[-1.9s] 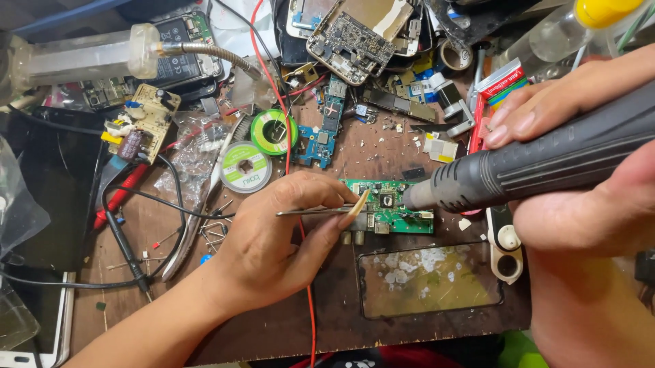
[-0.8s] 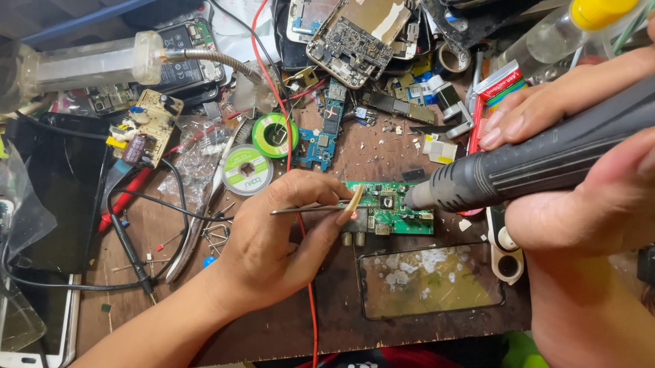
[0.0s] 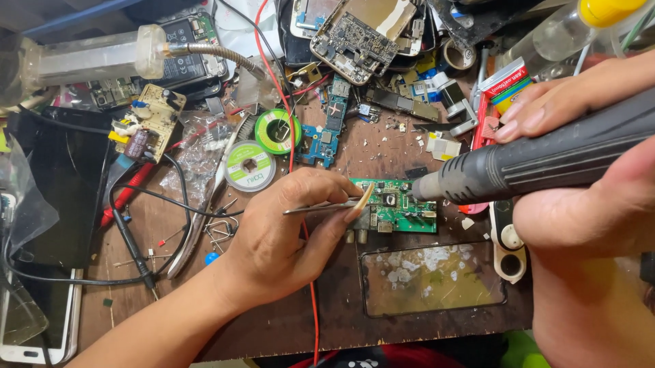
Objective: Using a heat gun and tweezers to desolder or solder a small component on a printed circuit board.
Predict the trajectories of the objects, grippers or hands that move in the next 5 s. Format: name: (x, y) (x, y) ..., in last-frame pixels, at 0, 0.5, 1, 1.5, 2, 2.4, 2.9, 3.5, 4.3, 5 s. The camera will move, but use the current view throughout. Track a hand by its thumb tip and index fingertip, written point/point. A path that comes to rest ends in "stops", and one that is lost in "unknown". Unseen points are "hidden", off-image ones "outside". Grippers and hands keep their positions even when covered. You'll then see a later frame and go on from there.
dark gray heat gun: (548, 158) (541, 161) (539, 146) (527, 99) (529, 123) (553, 116) (576, 108) (556, 109) (555, 108) hidden
metal tweezers: (329, 206) (333, 214) (330, 192) (332, 197) (337, 193) (346, 203) (367, 203) (361, 200) stops
left hand: (352, 214)/(341, 196) (353, 220)/(349, 207) (353, 203)/(342, 178) (351, 204)/(342, 187) (352, 198)/(345, 183) (369, 205)/(360, 190) (392, 204)/(388, 193) (387, 199)/(382, 192) (387, 197)/(376, 196) (387, 197)/(375, 196)
right hand: outside/(550, 127) (649, 137)/(549, 124) (643, 124)/(549, 110) (626, 26)/(529, 67) (599, 27)/(509, 80) (645, 42)/(532, 92) outside/(547, 102) outside/(542, 101) outside/(545, 103) unknown

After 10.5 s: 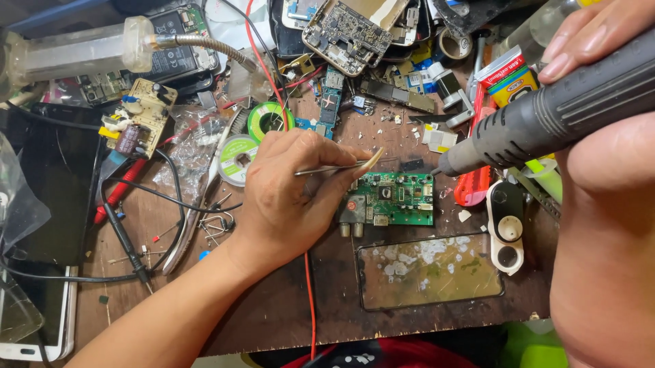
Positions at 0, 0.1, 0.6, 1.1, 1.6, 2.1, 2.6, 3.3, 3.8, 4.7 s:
dark gray heat gun: (563, 110) (560, 111) (560, 109) (558, 108) (559, 109) (551, 112) (542, 115) (518, 99) (484, 79) (491, 87)
metal tweezers: (341, 167) (341, 167) (340, 166) (335, 167) (312, 179) (334, 206) (329, 195) (326, 185) (326, 181) (334, 184)
left hand: (364, 165)/(349, 168) (362, 164)/(347, 167) (362, 164)/(346, 165) (360, 163)/(346, 164) (346, 175)/(331, 170) (356, 201)/(362, 191) (361, 192)/(353, 187) (347, 184)/(342, 181) (341, 180)/(338, 176) (349, 182)/(345, 179)
right hand: outside/(570, 67) outside/(568, 68) outside/(561, 65) outside/(562, 68) outside/(551, 64) outside/(543, 75) (650, 64)/(533, 80) (613, 42)/(517, 71) outside/(488, 60) (572, 9)/(490, 64)

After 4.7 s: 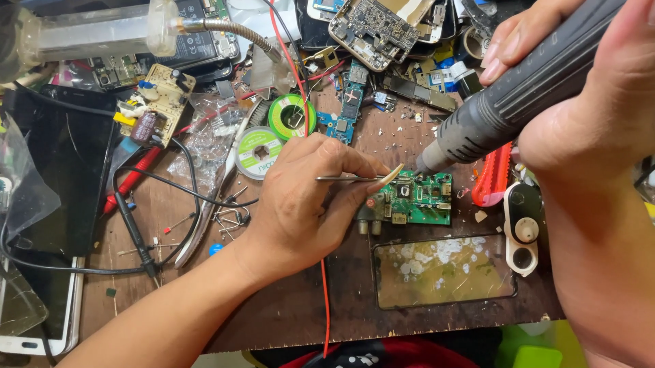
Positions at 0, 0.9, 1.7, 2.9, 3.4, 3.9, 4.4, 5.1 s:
metal tweezers: (359, 179) (361, 181) (361, 181) (362, 181) (346, 174) (354, 178) (359, 181) (362, 179)
right hand: (640, 7)/(527, 63) (642, 13)/(530, 66) (646, 19)/(530, 67) (644, 22)/(531, 72) (640, 20)/(529, 68) (642, 21)/(527, 69) (638, 21)/(527, 72) (635, 25)/(527, 73)

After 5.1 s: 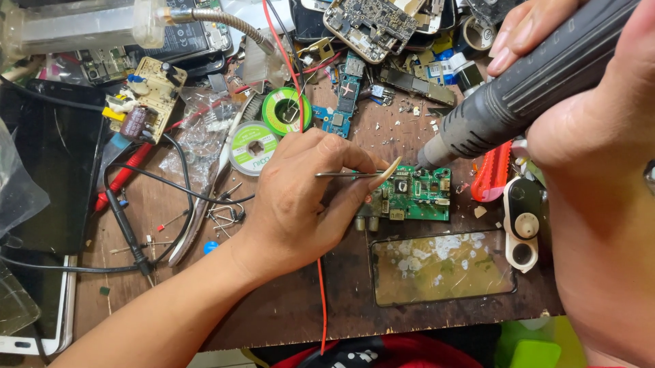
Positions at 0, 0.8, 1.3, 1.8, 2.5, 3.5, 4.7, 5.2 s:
right hand: (645, 9)/(528, 63) (650, 17)/(530, 63) (649, 15)/(529, 61) (650, 15)/(533, 58) (650, 15)/(534, 59) (651, 23)/(535, 60) (641, 27)/(532, 59) outside/(531, 64)

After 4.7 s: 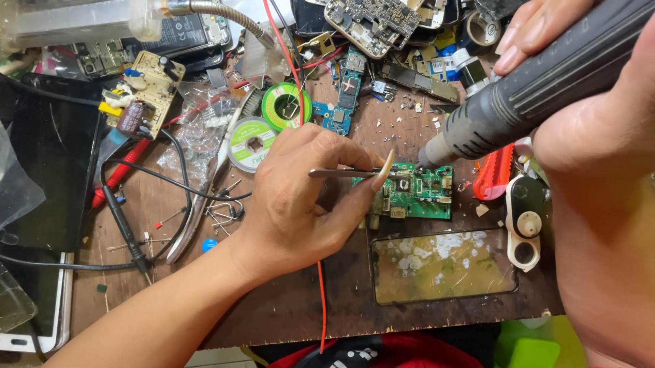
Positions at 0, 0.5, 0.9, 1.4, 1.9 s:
right hand: (654, 19)/(537, 54) outside/(536, 59) outside/(539, 59) outside/(539, 61) outside/(544, 63)

